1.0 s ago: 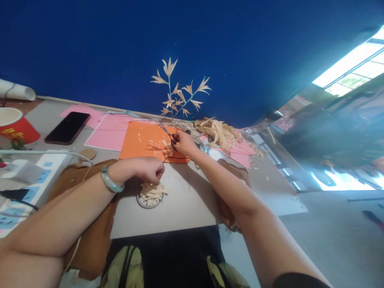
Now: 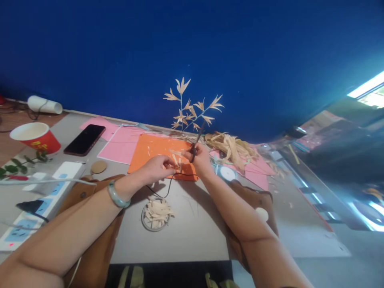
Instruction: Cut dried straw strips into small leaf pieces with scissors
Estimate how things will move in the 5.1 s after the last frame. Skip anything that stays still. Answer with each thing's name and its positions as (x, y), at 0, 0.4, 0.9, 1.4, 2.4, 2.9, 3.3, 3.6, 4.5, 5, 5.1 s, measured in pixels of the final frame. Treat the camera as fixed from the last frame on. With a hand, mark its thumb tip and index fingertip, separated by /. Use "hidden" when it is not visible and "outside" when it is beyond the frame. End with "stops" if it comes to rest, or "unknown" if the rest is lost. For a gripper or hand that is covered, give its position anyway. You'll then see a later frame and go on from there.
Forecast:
black-handled scissors: (195, 146) (194, 147) (181, 159) (177, 159) stops
dried straw strip: (176, 160) (171, 153) (171, 151) (170, 150) (168, 151) (168, 151) (168, 151) (168, 152) (163, 145) stops
left hand: (176, 170)/(174, 165) (174, 153)/(172, 156) (172, 148)/(169, 152) (172, 148)/(168, 150) (170, 148)/(166, 150) (169, 148)/(166, 150) (169, 148)/(166, 151) (170, 149)/(166, 151) (164, 141)/(161, 145) stops
right hand: (183, 151)/(190, 149) (177, 156)/(184, 153) (172, 170)/(182, 163) (171, 171)/(180, 169) (170, 170)/(182, 171) (170, 173)/(180, 171) (170, 172)/(182, 172) (171, 171)/(184, 171) (170, 174)/(179, 170) stops

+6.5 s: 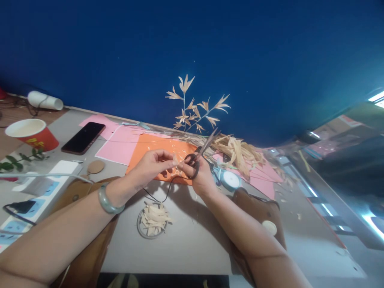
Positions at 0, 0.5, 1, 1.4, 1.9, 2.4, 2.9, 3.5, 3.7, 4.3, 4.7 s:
black-handled scissors: (200, 154) (178, 164) (176, 164) (175, 164) (176, 163) (175, 166) stops
dried straw strip: (176, 162) (170, 162) (170, 162) (169, 161) (170, 159) (164, 148) stops
left hand: (178, 161)/(175, 161) (172, 153)/(169, 157) (171, 153)/(167, 157) (170, 152)/(167, 158) (171, 151)/(167, 156) (165, 145)/(159, 145) stops
right hand: (178, 164)/(187, 161) (168, 177)/(180, 173) (166, 178)/(180, 175) (167, 177)/(180, 176) (169, 170)/(180, 175) (167, 179)/(177, 177) (168, 178)/(179, 178) (167, 179)/(180, 177) (167, 179)/(182, 176) (167, 179)/(182, 175) (167, 175)/(182, 176)

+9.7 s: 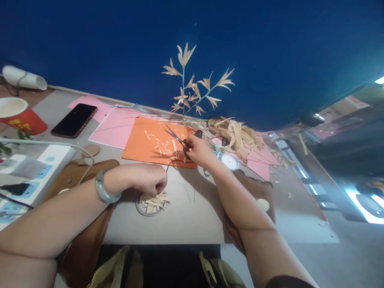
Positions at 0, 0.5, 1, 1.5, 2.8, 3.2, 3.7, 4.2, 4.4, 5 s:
black-handled scissors: (181, 142) (181, 143) (203, 130) (207, 129) (155, 135) (153, 134) (152, 134) (156, 135) (166, 146) (193, 139)
left hand: (151, 193)/(152, 197) (150, 192)/(148, 196) (154, 192)/(153, 195) (168, 186)/(162, 188) (163, 133)/(167, 143) (162, 131)/(169, 136) (162, 132)/(169, 139) (167, 135)/(171, 142) (175, 142)/(180, 145) (180, 156)/(179, 149)
right hand: (186, 151)/(186, 148) (184, 151)/(186, 149) (201, 140)/(209, 137) (201, 137)/(211, 136) (214, 162)/(218, 159) (237, 154)/(237, 154) (175, 191)/(173, 189) (170, 169)/(177, 168) (173, 160)/(176, 152) (190, 147)/(195, 137)

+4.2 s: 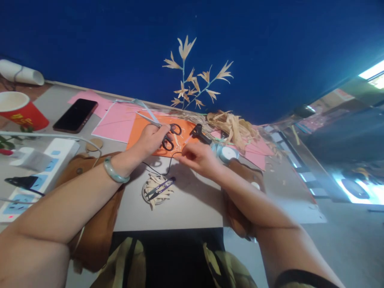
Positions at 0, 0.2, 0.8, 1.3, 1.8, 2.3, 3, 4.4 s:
black-handled scissors: (161, 126) (170, 137) (195, 130) (187, 139) (180, 139) (180, 134) (195, 127) (183, 138)
short dried straw strip: (176, 140) (176, 140) (176, 140) (176, 140) (176, 140) (175, 139) (174, 139) (169, 131)
left hand: (171, 127)/(175, 134) (180, 132)/(183, 136) (184, 146)/(182, 141) (173, 159)/(175, 161) (172, 160)/(173, 163) (173, 156)/(173, 158) (177, 133)/(174, 135) (173, 124)/(170, 130)
right hand: (175, 159)/(181, 159) (178, 150)/(180, 143) (194, 138)/(198, 128) (183, 146)/(183, 138) (179, 142)/(180, 136) (180, 140)/(180, 135) (179, 140)/(186, 132) (176, 153)/(179, 147)

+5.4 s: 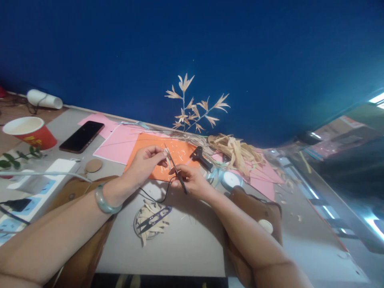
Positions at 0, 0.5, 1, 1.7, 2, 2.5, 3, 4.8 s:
black-handled scissors: (176, 170) (177, 170) (197, 158) (195, 158) (179, 168) (177, 172) stops
short dried straw strip: (167, 155) (167, 156) (176, 171) (171, 162) (164, 152) (164, 150) (163, 150) (167, 152)
left hand: (170, 153)/(167, 157) (169, 152)/(166, 157) (177, 173)/(175, 173) (178, 165)/(172, 168) (170, 155)/(166, 157) (169, 153)/(165, 154) (168, 155)/(166, 156) (170, 157)/(168, 164)
right hand: (170, 185)/(171, 176) (170, 182)/(171, 177) (177, 172)/(186, 161) (176, 170)/(185, 163) (170, 182)/(173, 175) (169, 187)/(172, 182) stops

